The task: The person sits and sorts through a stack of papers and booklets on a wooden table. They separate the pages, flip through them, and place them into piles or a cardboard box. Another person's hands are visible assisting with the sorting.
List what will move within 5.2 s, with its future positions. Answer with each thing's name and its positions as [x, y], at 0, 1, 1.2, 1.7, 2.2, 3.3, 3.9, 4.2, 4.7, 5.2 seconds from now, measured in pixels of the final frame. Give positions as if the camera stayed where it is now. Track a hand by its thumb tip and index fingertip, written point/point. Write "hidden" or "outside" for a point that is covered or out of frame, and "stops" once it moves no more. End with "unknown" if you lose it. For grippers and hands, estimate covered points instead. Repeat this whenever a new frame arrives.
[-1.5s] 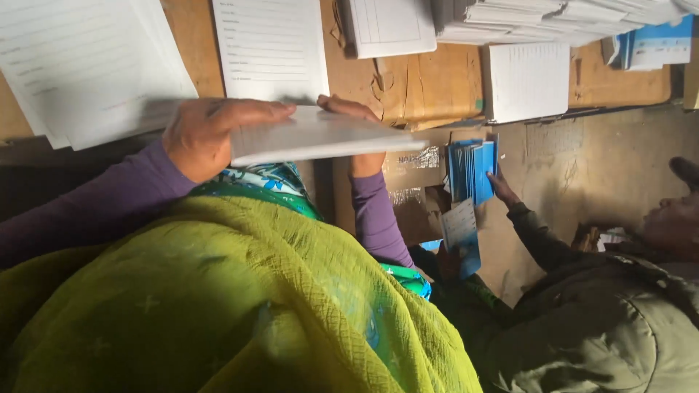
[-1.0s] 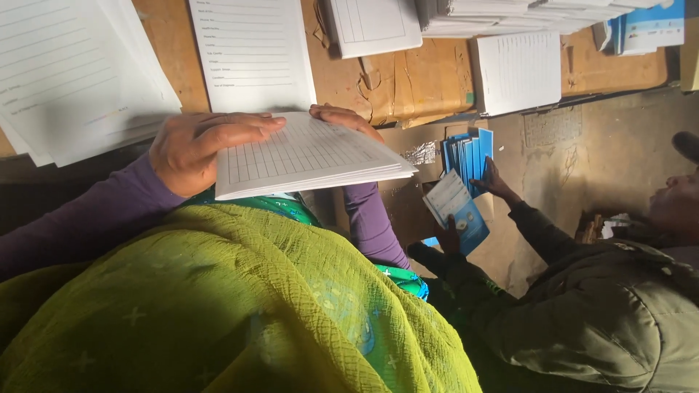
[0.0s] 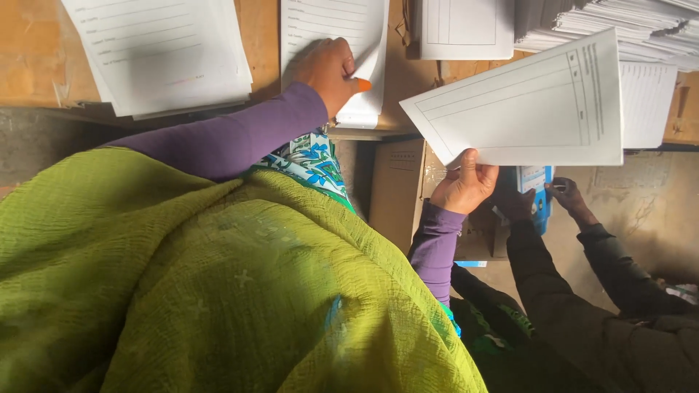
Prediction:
folded table-printed paper bundle: [524, 107] [353, 47] [344, 42] [341, 42] [336, 41] hidden hidden hidden hidden hidden
folded lined form with blue inner page: [336, 46] [267, 40] [276, 36] [290, 37] [284, 48] [314, 38] [157, 42] [122, 29] stops
folded table-printed paper bundle: [467, 26] [467, 26] [467, 26] [467, 26] [467, 26] [467, 26] outside outside [336, 25] [356, 129]
left hand: [365, 85]/[347, 73] [241, 52]/[244, 75] [241, 56]/[254, 63] [309, 109]/[288, 90] [249, 71]/[250, 70] [259, 77]/[260, 50] [77, 24]/[76, 5] [230, 48]/[238, 24] [337, 61]/[317, 30] [264, 106]/[303, 105]
right hand: [471, 150]/[490, 141] [377, 87]/[378, 77] [352, 75]/[365, 90] [320, 78]/[325, 58] [318, 80]/[323, 58] [359, 114]/[375, 81] [423, 48]/[439, 32] [427, 52]/[434, 34] [306, 121]/[312, 99] [380, 129]/[363, 97]

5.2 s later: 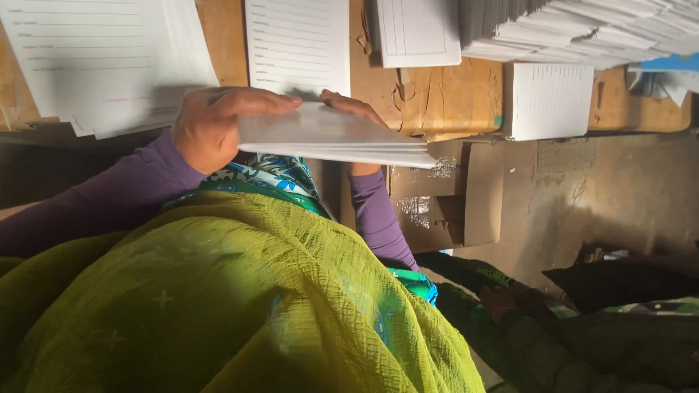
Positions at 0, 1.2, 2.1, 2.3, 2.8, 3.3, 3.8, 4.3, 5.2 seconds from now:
folded table-printed paper bundle: [333, 133] [487, 84] [286, 52] [287, 53] hidden hidden hidden hidden hidden
folded lined form with blue inner page: [298, 44] [299, 65] [190, 43] [218, 57] [277, 61] [217, 53] [125, 58] [105, 62] [105, 62]
folded table-printed paper bundle: [419, 31] [419, 31] [419, 31] [419, 31] [419, 31] [419, 31] [414, 14] [419, 5] [322, 145]
left hand: [248, 117]/[282, 114] [326, 87]/[314, 77] [191, 64]/[201, 52] [194, 62]/[206, 48] [223, 77]/[239, 75] [160, 55]/[157, 24] [59, 38]/[45, 18] [266, 83]/[275, 68] [261, 135]/[275, 122]
right hand: [352, 132]/[332, 104] [434, 132]/[447, 127] [312, 99]/[325, 106] [306, 102]/[312, 102] [304, 108]/[301, 84] [336, 83]/[325, 69] [387, 49]/[392, 47] [404, 46]/[406, 27] [393, 143]/[323, 113]

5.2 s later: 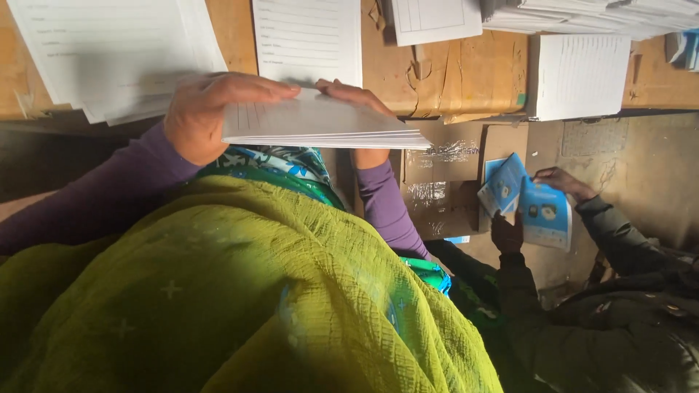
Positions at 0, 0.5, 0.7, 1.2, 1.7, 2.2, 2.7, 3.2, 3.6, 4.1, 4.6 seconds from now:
folded table-printed paper bundle: [322, 120] [350, 124] [456, 92] [503, 65] [416, 44] [288, 34] [306, 36] hidden hidden hidden hidden
folded lined form with blue inner page: [308, 42] [308, 42] [308, 42] [308, 52] [235, 42] [197, 33] [233, 37] [310, 30] [299, 35] [274, 36] [256, 38]
left hand: [261, 113]/[276, 99] [265, 91]/[309, 82] [318, 66]/[301, 50] [339, 76]/[320, 58] [186, 29]/[187, 47] [188, 39]/[199, 37] [205, 48]/[210, 46] [256, 50]/[255, 37] [210, 45]/[233, 35] [165, 47]/[173, 36] [146, 47]/[163, 29]
right hand: [404, 122]/[330, 91] [375, 123]/[357, 99] [420, 108]/[440, 97] [447, 111]/[467, 104] [408, 93]/[426, 57] [315, 67]/[319, 51] [310, 67]/[324, 42] [355, 92]/[368, 67] [338, 103]/[349, 67] [321, 108]/[334, 71] [307, 115]/[314, 78]

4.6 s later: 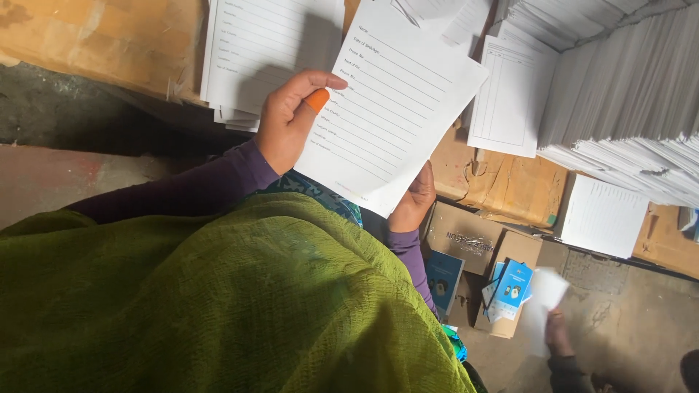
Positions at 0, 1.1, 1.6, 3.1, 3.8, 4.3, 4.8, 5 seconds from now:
folded lined form with blue inner page: [388, 107] hidden [266, 73] [266, 73] [266, 73] [266, 73] [266, 73] hidden
folded table-printed paper bundle: [509, 96] [528, 100] [437, 122] [567, 189] [434, 122] hidden hidden hidden
folded lined form with blue inner page: hidden [402, 105] [402, 105] [400, 118] [333, 91] [416, 118] [375, 98] [283, 71]
folded table-printed paper bundle: hidden hidden hidden [522, 117] [522, 117] [522, 117] [522, 117] [513, 106]
right hand: [395, 171]/[413, 147] [500, 125]/[514, 103] [414, 167]/[464, 148] [506, 209]/[519, 209] [443, 147]/[449, 135] [433, 144]/[434, 130] [463, 121]/[447, 112] [488, 100]/[496, 86]

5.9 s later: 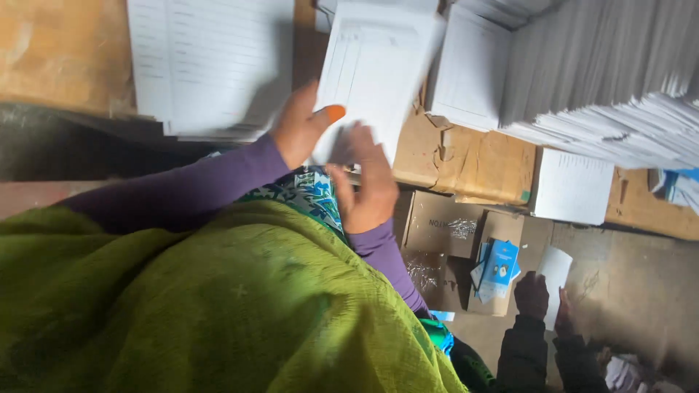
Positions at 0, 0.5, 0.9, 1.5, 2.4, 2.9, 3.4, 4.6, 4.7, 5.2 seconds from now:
folded table-printed paper bundle: [377, 79] [379, 177] [389, 178] [534, 171] [484, 141] [367, 113] hidden hidden hidden hidden
folded lined form with blue inner page: [373, 101] [373, 101] [373, 101] [363, 113] [351, 113] [294, 93] [386, 118] hidden hidden hidden
folded table-printed paper bundle: [472, 68] [472, 68] [472, 68] [472, 68] [472, 68] [472, 68] [472, 68] [393, 79] [362, 100] [407, 182]
left hand: [347, 105]/[350, 80] [348, 152]/[361, 158] [352, 161]/[372, 152] [386, 156]/[372, 129] [333, 108]/[332, 99] [295, 116]/[309, 89] [336, 135]/[338, 125] [378, 108]/[380, 79] [373, 118]/[375, 94] [328, 156]/[346, 152]
right hand: [333, 160]/[358, 132] [411, 175]/[391, 151] [426, 182]/[403, 159] [487, 197]/[502, 194] [468, 177]/[482, 163] [387, 131]/[404, 138] [388, 150]/[384, 134] [403, 139]/[415, 110] [360, 170]/[369, 136] [395, 181]/[386, 156]

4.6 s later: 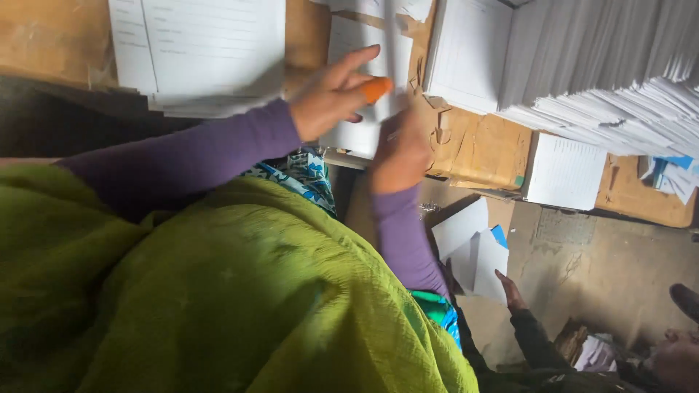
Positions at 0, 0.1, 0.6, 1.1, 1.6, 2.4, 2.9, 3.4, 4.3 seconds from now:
folded table-printed paper bundle: [391, 55] [356, 75] [373, 161] [382, 169] [404, 180] [401, 172] [400, 170] [400, 173] [420, 161]
left hand: [374, 87]/[376, 57] [368, 98]/[370, 73] [322, 137]/[340, 133] [332, 153]/[352, 142] [363, 157]/[376, 152] [369, 147]/[383, 144] [368, 142]/[382, 141] [373, 146]/[381, 144] [375, 141]/[381, 135]
right hand: [397, 121]/[411, 90] [353, 152]/[363, 117] [390, 164]/[380, 138] [419, 181]/[384, 145] [436, 193]/[407, 158] [430, 189]/[405, 152] [431, 183]/[403, 151] [426, 183]/[408, 153] [460, 187]/[485, 198]

